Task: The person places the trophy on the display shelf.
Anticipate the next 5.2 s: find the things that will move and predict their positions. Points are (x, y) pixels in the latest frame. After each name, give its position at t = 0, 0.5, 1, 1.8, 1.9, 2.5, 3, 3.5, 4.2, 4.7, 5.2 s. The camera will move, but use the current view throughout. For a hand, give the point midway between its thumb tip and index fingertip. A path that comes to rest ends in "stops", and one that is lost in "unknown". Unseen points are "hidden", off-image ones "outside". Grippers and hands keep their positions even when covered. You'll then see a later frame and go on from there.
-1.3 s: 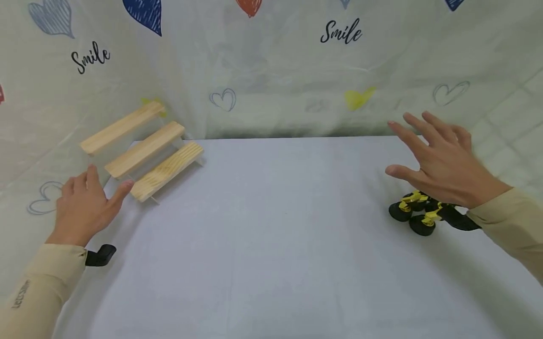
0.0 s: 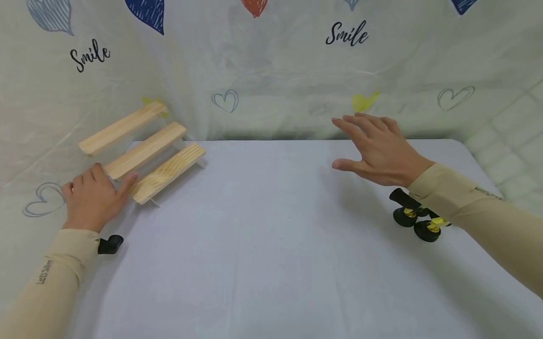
three-tier wooden display shelf: (146, 153) (146, 153) (147, 152) (151, 153) (154, 154) (165, 162) (175, 166) (181, 169) (188, 170) (200, 170) (216, 169)
left hand: (124, 181) (126, 175) (130, 173) (133, 174) (133, 173) (141, 178) (151, 183) (158, 185) (162, 186) (175, 183) (193, 181)
right hand: (341, 143) (321, 129) (295, 125) (258, 135) (253, 136) (224, 142) (216, 157) (216, 166) (225, 168) (236, 169) (253, 169)

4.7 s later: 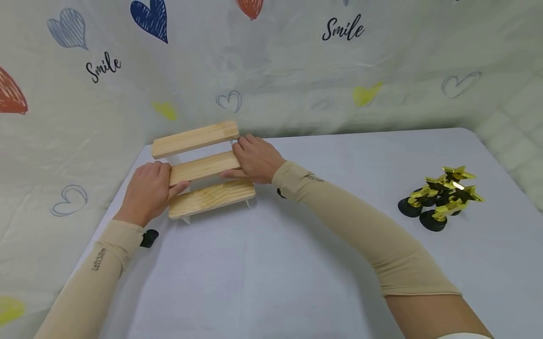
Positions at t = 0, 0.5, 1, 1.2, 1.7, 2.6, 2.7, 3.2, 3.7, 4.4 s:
three-tier wooden display shelf: (204, 169) (219, 167) (237, 167) (246, 167) (266, 168) (297, 177) (300, 178) (321, 188) (327, 189) (326, 190)
left hand: (181, 181) (199, 179) (216, 178) (224, 178) (242, 178) (273, 186) (275, 187) (294, 196) stops
right hand: (239, 166) (255, 166) (274, 167) (284, 168) (304, 170) (340, 184) (343, 185) (366, 193) (377, 194) (438, 164)

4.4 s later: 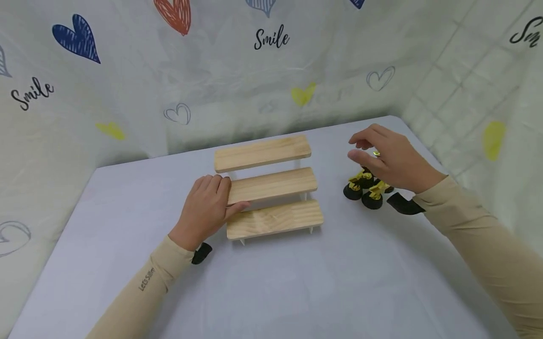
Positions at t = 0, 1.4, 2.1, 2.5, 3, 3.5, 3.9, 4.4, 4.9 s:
right hand: (359, 150) (400, 149) (391, 159) (392, 161) (398, 162) (398, 161) (396, 163) (399, 162) (395, 160)

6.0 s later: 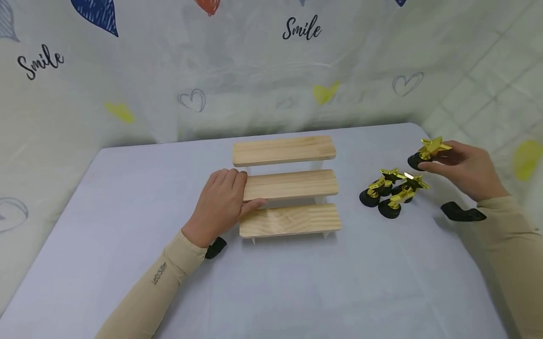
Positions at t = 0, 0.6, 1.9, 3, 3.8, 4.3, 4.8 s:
gold star trophy with black base: (428, 153) (427, 152) (394, 165) (357, 186) (337, 197) (319, 203) (303, 209)
right hand: (433, 160) (431, 158) (402, 174) (365, 197) (346, 206) (329, 211) (313, 214)

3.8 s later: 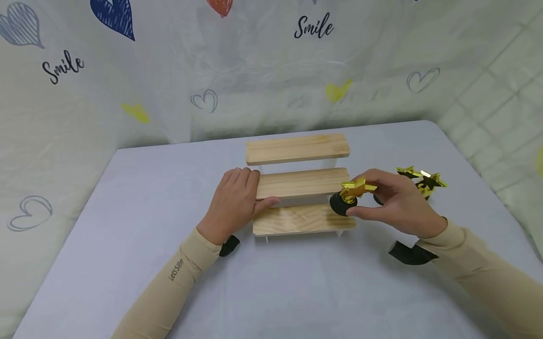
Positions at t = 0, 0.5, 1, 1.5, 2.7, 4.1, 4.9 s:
gold star trophy with black base: (350, 196) (332, 202) (316, 208) (301, 215) (285, 216) stops
right hand: (360, 205) (343, 210) (326, 213) (309, 220) (293, 218) (318, 215) (398, 178)

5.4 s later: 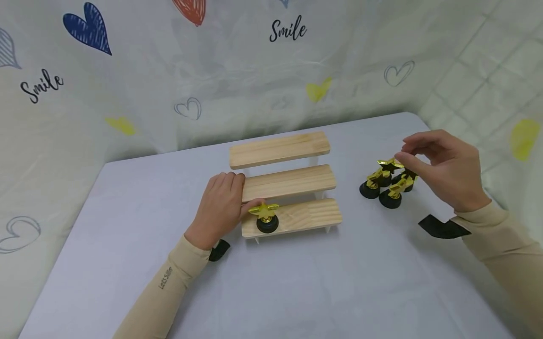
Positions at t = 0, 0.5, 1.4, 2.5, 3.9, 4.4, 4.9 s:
gold star trophy with black base: (409, 178) (409, 178) (409, 178) (410, 175) (410, 169) stops
right hand: (412, 152) (423, 153) (416, 167) (412, 176) (419, 171) stops

